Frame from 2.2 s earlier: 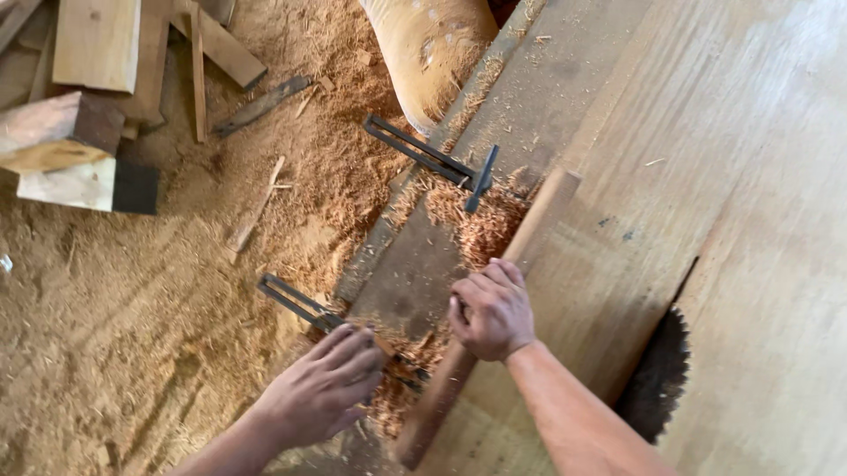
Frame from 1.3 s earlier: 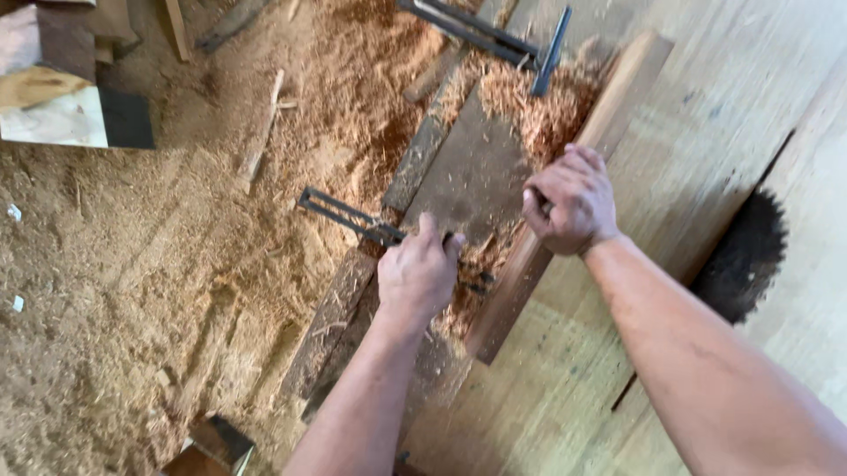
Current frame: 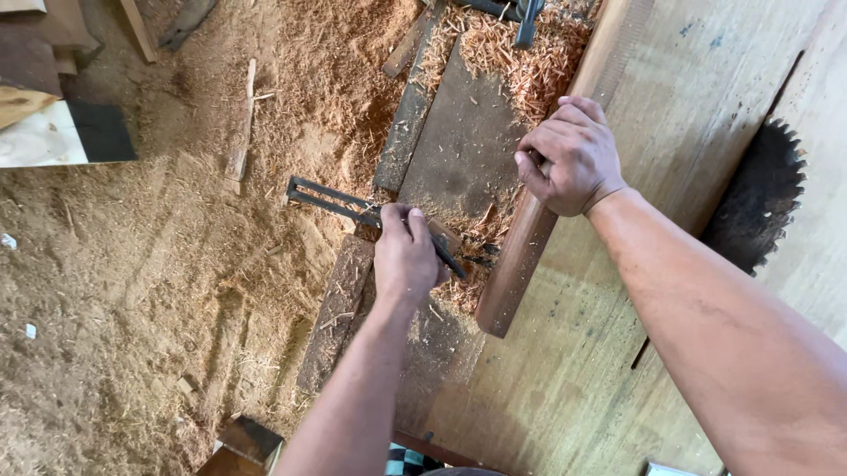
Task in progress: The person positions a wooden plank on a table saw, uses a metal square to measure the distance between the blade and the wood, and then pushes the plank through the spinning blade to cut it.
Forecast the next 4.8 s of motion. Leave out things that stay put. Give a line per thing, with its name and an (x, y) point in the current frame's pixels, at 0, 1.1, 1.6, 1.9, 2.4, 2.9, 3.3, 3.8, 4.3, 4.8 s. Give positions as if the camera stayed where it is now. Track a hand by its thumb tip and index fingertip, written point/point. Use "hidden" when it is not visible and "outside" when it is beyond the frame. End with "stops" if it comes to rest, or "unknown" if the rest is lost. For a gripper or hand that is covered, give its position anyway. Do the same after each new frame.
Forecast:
dark T-handle screw with a plain bar: (437, 247) (439, 227) stops
dark T-handle screw with a hex-head bar: (529, 13) (521, 28) (516, 45) (526, 30) (511, 22) (510, 40) (531, 23) (512, 29) outside outside
left hand: (411, 204)/(408, 206) (511, 51)/outside (507, 61)/(518, 18) (554, 49)/outside (518, 7)/(498, 37) (518, 70)/(529, 10) (569, 31)/outside (483, 43)/(475, 50) (566, 88)/(554, 60) (568, 140)/(566, 96)
right hand: (520, 155)/(527, 157) (518, 159)/(527, 157) (516, 150)/(526, 149) (519, 149)/(524, 142) (514, 163)/(513, 140) (508, 163)/(512, 154) (510, 166)/(514, 157) (513, 166)/(520, 155) (784, 282)/(791, 269) (738, 267)/(782, 254)

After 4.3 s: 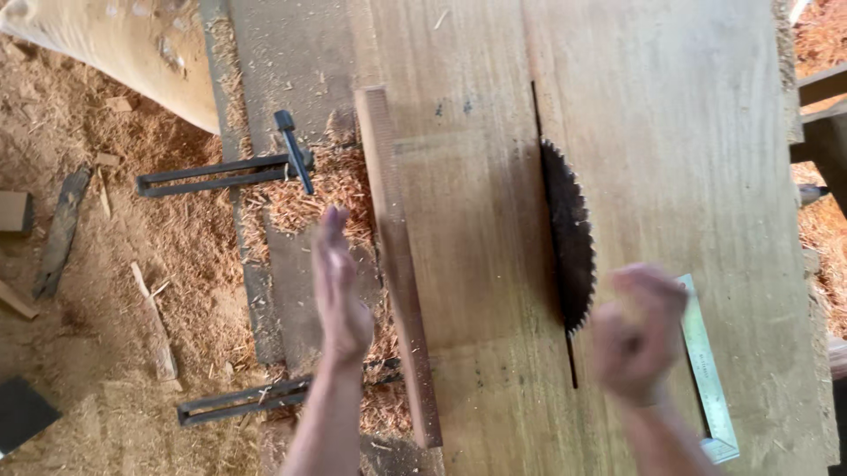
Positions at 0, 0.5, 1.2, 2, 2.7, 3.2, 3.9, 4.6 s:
wooden saw fence with slotted metal rails: (398, 264) (405, 258) (521, 241) (505, 243) (483, 238) (480, 235) (487, 232) (489, 230)
left hand: (344, 251)/(337, 209) (386, 268)/(374, 215) (493, 207)/(479, 164) (446, 145)/(432, 119) (434, 137)/(419, 113) (445, 145)/(427, 111) (439, 141)/(418, 122) (439, 141)/(419, 126)
right hand: (613, 298)/(612, 283) (610, 244)/(633, 217) (606, 239)/(625, 214) (541, 366)/(544, 347) (525, 369)/(515, 348) (528, 378)/(521, 356) (508, 385)/(538, 347) (515, 384)/(544, 345)

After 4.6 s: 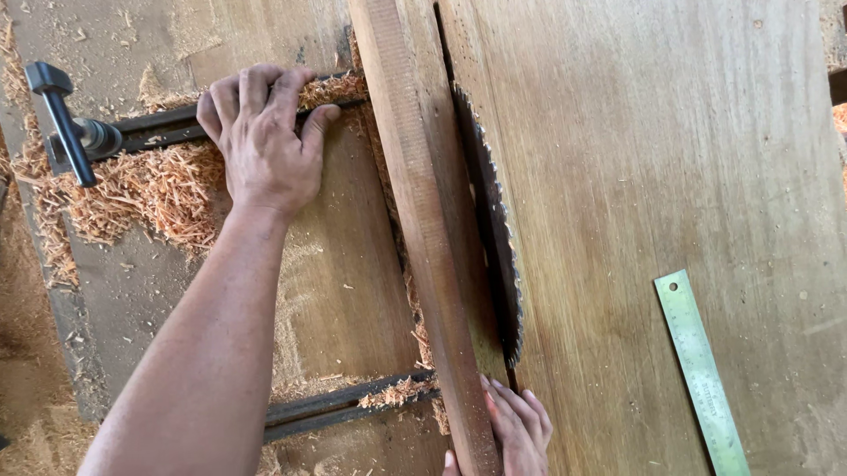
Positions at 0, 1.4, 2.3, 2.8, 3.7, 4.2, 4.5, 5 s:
metal try square: (704, 383) (714, 318) (699, 240) (690, 214) (672, 204) (681, 333) (681, 365) (666, 375)
right hand: (454, 446)/(494, 393) (639, 349)/(632, 291) (616, 265)/(607, 218) (608, 237)/(597, 193) (589, 241)/(574, 198) (606, 359)/(584, 309) (602, 393)/(580, 340) (585, 399)/(567, 350)

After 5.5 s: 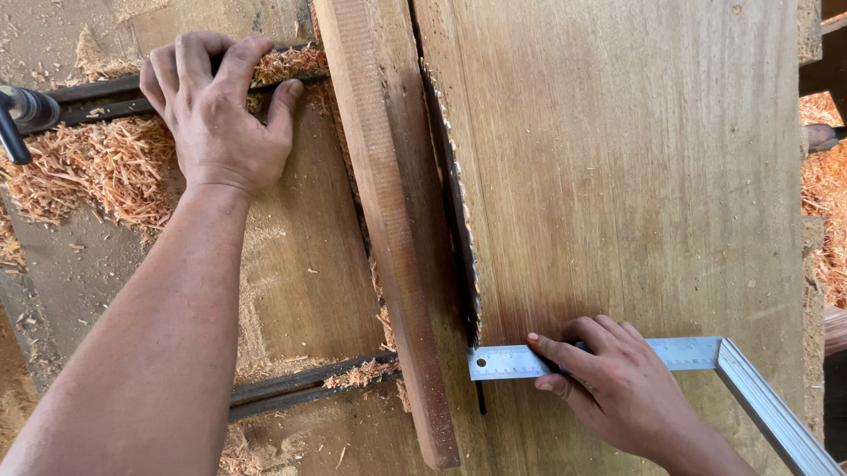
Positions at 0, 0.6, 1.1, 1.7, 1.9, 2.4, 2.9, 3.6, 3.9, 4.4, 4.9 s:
metal try square: (619, 357) (617, 357) (637, 228) (618, 227) (614, 269) (605, 308) (603, 317) (608, 331) (609, 336) stops
left hand: (292, 89)/(267, 63) (290, 89)/(264, 61) (289, 91)/(259, 57) (294, 98)/(264, 61) (287, 97)/(261, 63) (286, 90)/(264, 50) (290, 90)/(263, 39) (291, 92)/(264, 40) (292, 88)/(257, 35) (291, 90)/(261, 40) (289, 95)/(272, 61)
right hand: (542, 382)/(530, 333) (555, 391)/(543, 337) (586, 245)/(573, 206) (551, 253)/(530, 222) (562, 290)/(538, 257) (558, 328)/(537, 296) (557, 339)/(536, 306) (552, 360)/(532, 317) (548, 367)/(531, 324) stops

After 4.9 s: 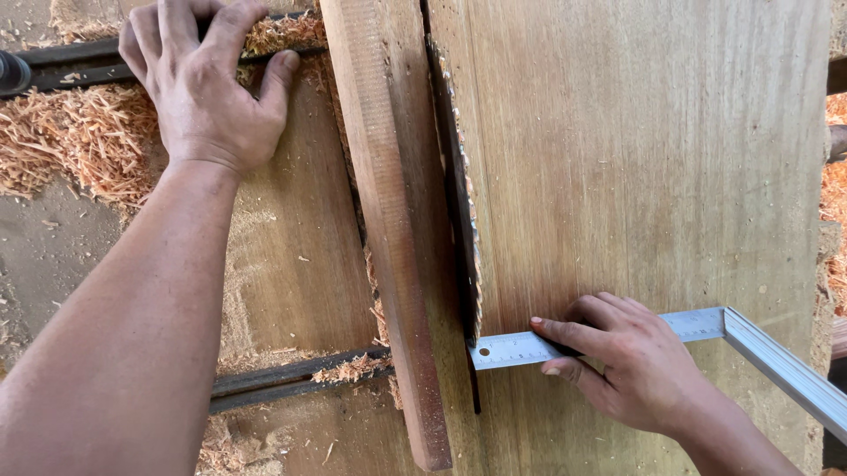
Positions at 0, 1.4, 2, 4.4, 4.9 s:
metal try square: (619, 335) (675, 186) (653, 237) (619, 340) (607, 341)
circular saw blade: (459, 192) (462, 197) (462, 195) (480, 224) (480, 224)
right hand: (547, 367)/(534, 318) (601, 196)/(611, 200) (587, 253)/(589, 254) (538, 371)/(544, 321) (527, 380)/(536, 328)

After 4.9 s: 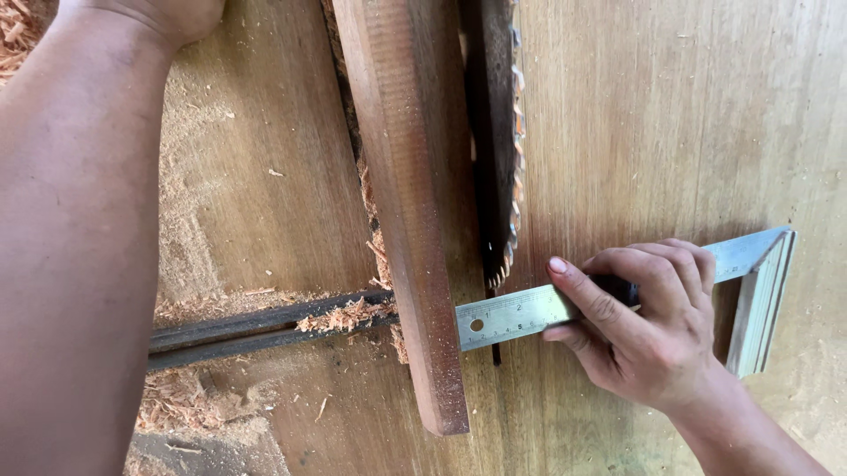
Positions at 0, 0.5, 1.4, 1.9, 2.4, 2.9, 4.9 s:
wooden saw fence with slotted metal rails: hidden (399, 119) (398, 122) (376, 127) hidden hidden (408, 122)
metal try square: (648, 282) (683, 249) (705, 245) (695, 239) (668, 305) (654, 297) (676, 288)
right hand: (539, 327)/(558, 264) (583, 289)/(593, 213) (630, 272)/(626, 200) (618, 276)/(602, 214) (568, 319)/(604, 306) (553, 318)/(598, 290) (607, 275)/(619, 217)

